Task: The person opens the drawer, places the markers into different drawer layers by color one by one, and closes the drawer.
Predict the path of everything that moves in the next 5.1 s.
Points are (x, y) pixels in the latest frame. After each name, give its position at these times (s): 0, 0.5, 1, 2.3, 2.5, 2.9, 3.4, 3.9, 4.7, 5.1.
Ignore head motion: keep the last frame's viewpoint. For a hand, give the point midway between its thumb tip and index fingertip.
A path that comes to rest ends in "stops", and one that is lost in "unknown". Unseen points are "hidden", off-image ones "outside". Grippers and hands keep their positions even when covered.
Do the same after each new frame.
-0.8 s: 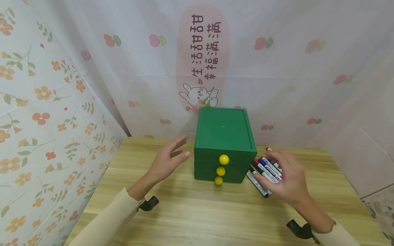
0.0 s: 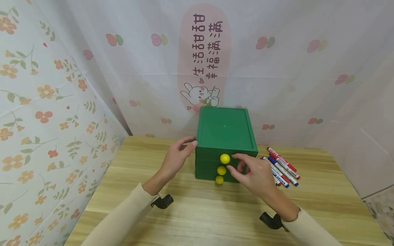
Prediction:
green drawer with yellow knob: (225, 155) (225, 155) (225, 155) (226, 162) (226, 162) (226, 164) (226, 166) (226, 169) (227, 174) (226, 176)
right hand: (233, 164) (228, 163) (229, 162) (229, 173) (229, 175) (228, 176) (229, 181) (230, 191) (231, 205) (231, 211)

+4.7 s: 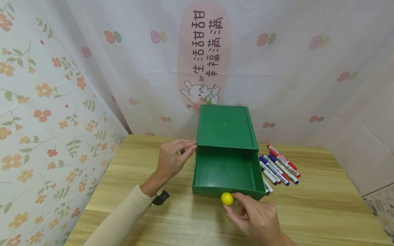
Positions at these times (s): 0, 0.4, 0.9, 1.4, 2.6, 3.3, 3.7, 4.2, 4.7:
right hand: (231, 204) (231, 210) (239, 208) (277, 173) (281, 173) (285, 180) (285, 179) (286, 177) (285, 173)

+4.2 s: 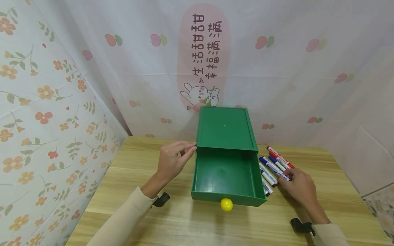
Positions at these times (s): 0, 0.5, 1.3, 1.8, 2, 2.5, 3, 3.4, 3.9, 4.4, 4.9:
white marker with blue cap: (275, 169) (275, 167) (276, 163) (276, 160) (276, 159) (278, 156) (279, 151) (281, 147) (279, 146) (267, 151) (249, 157)
right hand: (285, 178) (285, 174) (287, 170) (288, 167) (288, 165) (290, 163) (293, 159) (295, 155) (295, 153) (283, 157) (265, 160)

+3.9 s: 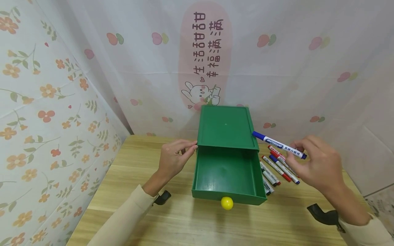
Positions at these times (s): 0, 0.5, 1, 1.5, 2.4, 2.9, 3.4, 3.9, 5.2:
white marker with blue cap: (280, 145) (267, 150) (249, 155) (234, 161) (224, 162) (217, 171) (216, 175) (215, 176) (213, 180)
right hand: (296, 152) (284, 156) (266, 159) (249, 163) (237, 164) (235, 177) (235, 184) (234, 186) unknown

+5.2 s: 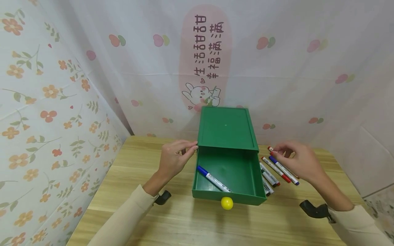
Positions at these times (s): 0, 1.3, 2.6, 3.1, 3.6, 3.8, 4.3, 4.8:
white marker with blue cap: (284, 170) (281, 167) (281, 169) (282, 168) (282, 167) (281, 166) (280, 165) (277, 160)

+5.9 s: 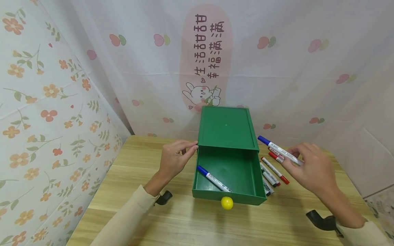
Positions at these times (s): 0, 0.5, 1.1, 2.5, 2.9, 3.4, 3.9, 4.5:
white marker with blue cap: (280, 150) (275, 151) (257, 158) (229, 168) (225, 170) (224, 171) stops
right hand: (291, 158) (287, 159) (271, 165) (239, 174) (237, 175) (235, 177) (233, 178) (232, 179)

